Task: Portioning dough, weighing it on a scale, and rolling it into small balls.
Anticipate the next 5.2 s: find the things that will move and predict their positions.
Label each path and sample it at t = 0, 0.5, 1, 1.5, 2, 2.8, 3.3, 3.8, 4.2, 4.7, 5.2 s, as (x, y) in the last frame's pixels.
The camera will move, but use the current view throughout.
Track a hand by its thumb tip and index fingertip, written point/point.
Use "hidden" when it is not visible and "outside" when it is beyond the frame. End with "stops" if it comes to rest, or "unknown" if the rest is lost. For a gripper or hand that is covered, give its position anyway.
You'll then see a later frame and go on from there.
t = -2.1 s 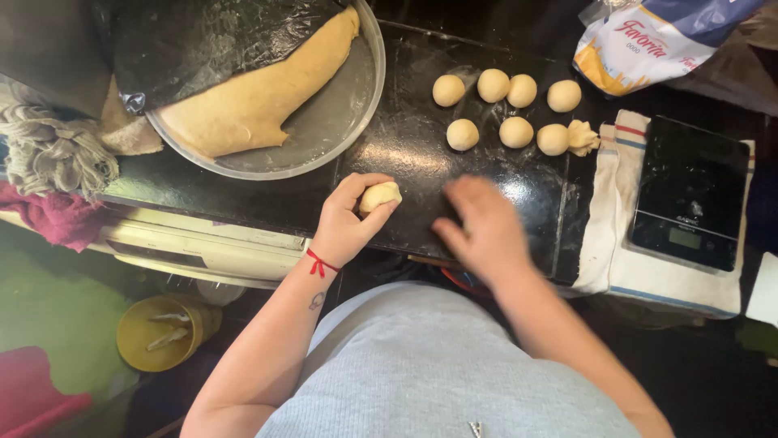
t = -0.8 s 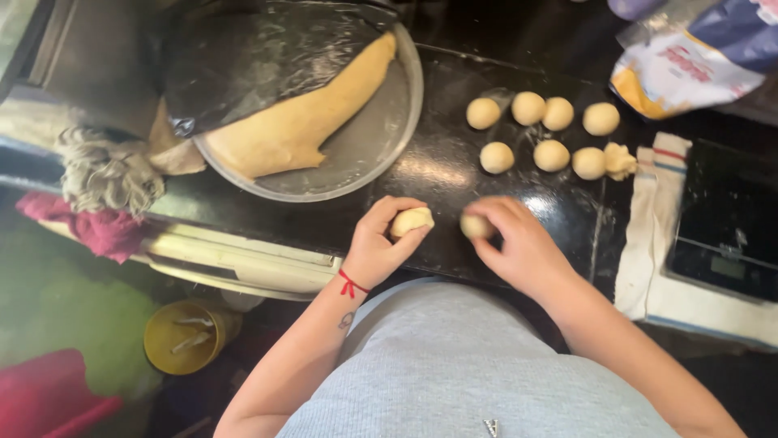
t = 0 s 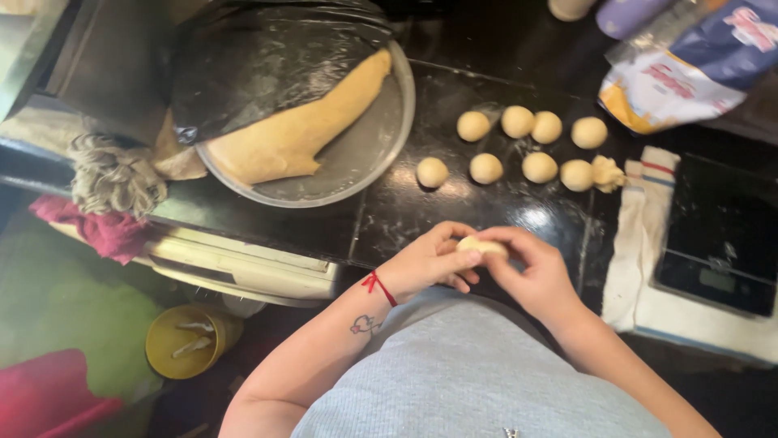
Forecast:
pale dough ball: (481, 248) (542, 259) (555, 261) (555, 264) (549, 260) (552, 262) (553, 264) (568, 255) (555, 259) (555, 266) (550, 273)
left hand: (478, 258)/(476, 238) (534, 258)/(534, 242) (541, 245)/(537, 242) (566, 258)/(577, 236) (551, 251)/(553, 225) (557, 257)/(556, 239) (551, 253)/(558, 242) (557, 256)/(539, 242) (556, 256)/(553, 241) (553, 255)/(561, 251) (547, 254)/(558, 256)
right hand: (487, 256)/(483, 233) (555, 275)/(553, 253) (562, 284)/(574, 258) (546, 295)/(569, 261) (559, 286)/(569, 255) (558, 295)/(584, 256) (562, 286)/(588, 263) (589, 270)/(589, 250) (563, 286)/(587, 252) (567, 280)/(585, 259) (565, 285)/(582, 262)

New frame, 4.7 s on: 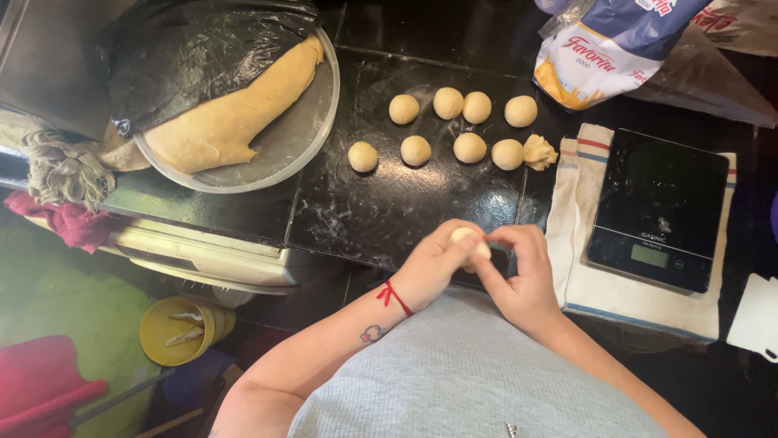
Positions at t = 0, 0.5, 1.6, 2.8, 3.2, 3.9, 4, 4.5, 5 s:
pale dough ball: (469, 245) (464, 251) (444, 253) hidden hidden (298, 229) (313, 225) (365, 232) (401, 235)
left hand: (472, 235)/(482, 231) (469, 234)/(481, 236) (437, 238)/(449, 189) (267, 309)/(253, 283) (237, 325)/(230, 300) (259, 316)/(258, 295) (261, 314)/(262, 293) (297, 296)/(304, 279) (352, 283)/(362, 268)
right hand: (475, 257)/(490, 236) (469, 262)/(483, 239) (461, 259)/(444, 238) (302, 261)/(288, 229) (307, 268)/(292, 243) (274, 243)/(268, 201) (298, 238)/(298, 192) (360, 245)/(359, 216) (427, 222)/(440, 189)

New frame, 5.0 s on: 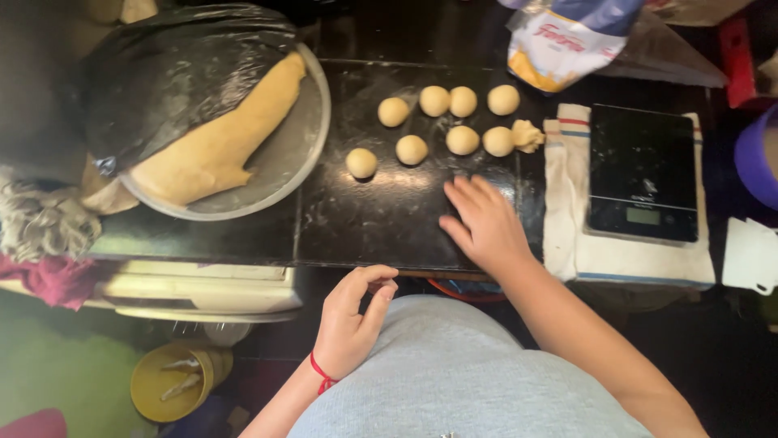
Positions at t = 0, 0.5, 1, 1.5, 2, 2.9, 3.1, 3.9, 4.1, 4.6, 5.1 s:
pale dough ball: (422, 235) (457, 234) (491, 233) (536, 194) (526, 207) (516, 209) (515, 214) (512, 232) (479, 222) (450, 191) (450, 191)
left hand: (388, 288)/(394, 272) (413, 271)/(421, 259) (411, 226)/(419, 216) (417, 215)/(418, 207) (424, 219)/(421, 212) (425, 220)/(416, 205) (430, 222)/(420, 206) (426, 223)/(418, 211) (410, 220)/(407, 211) (409, 157)/(400, 136) (433, 108)/(431, 93)
right hand: (442, 219)/(448, 186) (430, 241)/(432, 207) (492, 247)/(509, 199) (529, 201)/(538, 171) (522, 217)/(528, 193) (504, 216)/(506, 182) (473, 262)/(467, 237) (508, 251)/(510, 215) (475, 236)/(472, 205) (495, 225)/(496, 179) (570, 228)/(563, 207)

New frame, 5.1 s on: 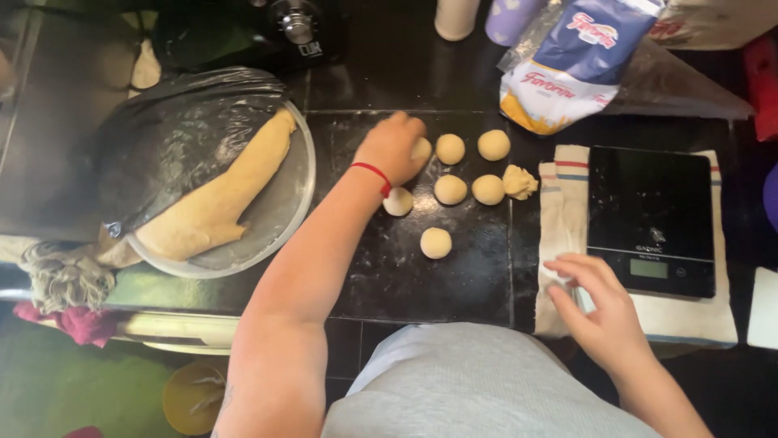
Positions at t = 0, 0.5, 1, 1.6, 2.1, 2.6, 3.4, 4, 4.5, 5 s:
ragged dough lump: (519, 183) (511, 187) (638, 159) (621, 246) (530, 289) (544, 290) (535, 296) (520, 274) stops
white plastic dough scraper: (765, 309) (765, 309) (765, 309) (765, 309) (765, 309) (765, 309) outside (777, 308) (661, 207) (242, 211)
left hand: (420, 154)/(419, 138) (422, 196)/(417, 165) (427, 298)/(426, 271) (512, 325)/(510, 299) (527, 334)/(524, 307) (537, 329)/(534, 304) (530, 305)/(530, 280) (503, 302)/(501, 283) (426, 333)/(425, 320) (237, 356)/(234, 345)
right hand: (555, 290)/(548, 267) (519, 199)/(500, 176) (635, 173)/(635, 145) (614, 256)/(618, 238) (548, 328)/(533, 295) (688, 296)/(690, 274) (733, 317)/outside (762, 315)/outside (665, 216)/(670, 203) (238, 216)/(231, 209)

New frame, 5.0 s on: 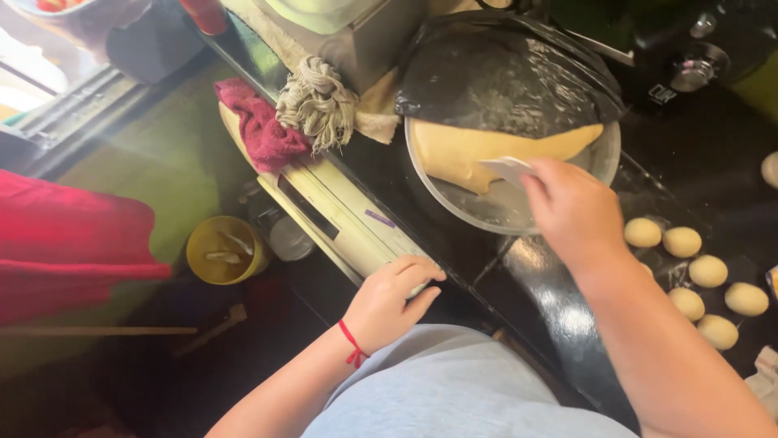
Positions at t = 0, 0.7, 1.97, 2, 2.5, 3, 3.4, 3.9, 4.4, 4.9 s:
white plastic dough scraper: (511, 172) (495, 180) (429, 119) (429, 118) (445, 146) (532, 147) (711, 264) (666, 372) (695, 395) (641, 344)
long dough strip: hidden (439, 164) (439, 164) (439, 164) (450, 186) (492, 157) (640, 287) (645, 342) (587, 334) (594, 341)
left hand: (438, 290)/(443, 279) (414, 225)/(420, 217) (438, 237)/(438, 194) (438, 238)/(438, 194) (452, 256)/(441, 191) (528, 264)/(546, 187) (583, 260)/(582, 219) (595, 312)/(598, 278) (566, 341)/(577, 291) (560, 331)/(575, 322)
right hand: (524, 178)/(526, 168) (503, 184)/(519, 184) (443, 132)/(456, 130) (444, 131)/(456, 129) (449, 168)/(463, 167) (537, 167)/(522, 158) (692, 286)/(679, 260) (661, 392)/(655, 384) (680, 403)/(695, 430) (622, 346)/(644, 308)

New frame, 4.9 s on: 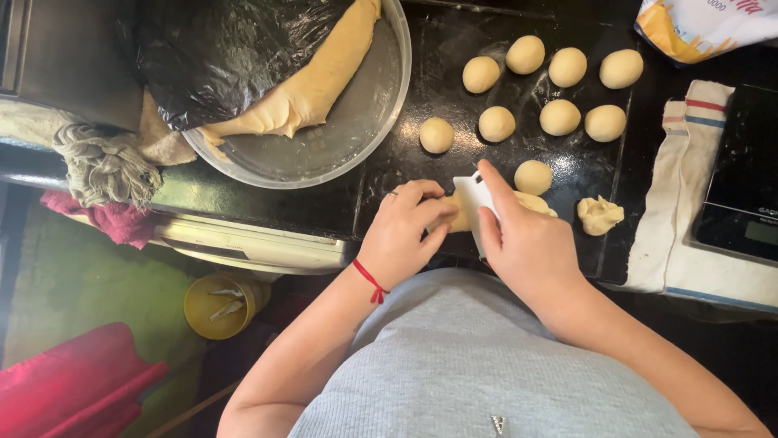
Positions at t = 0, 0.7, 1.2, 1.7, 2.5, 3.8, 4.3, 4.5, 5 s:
white plastic dough scraper: (475, 209) (531, 240) outside outside outside outside outside outside outside
cut dough chunk: hidden (443, 231) (556, 235) outside outside outside outside stops
small dough sliver: hidden hidden hidden hidden hidden hidden outside outside (683, 190)
left hand: (446, 224)/(452, 208) (442, 242)/(436, 222) (530, 231)/(533, 204) outside outside (751, 172)/(752, 147) outside outside (675, 196)/(677, 195)
right hand: (487, 211)/(481, 164) (536, 245)/(548, 199) outside outside outside outside outside outside outside

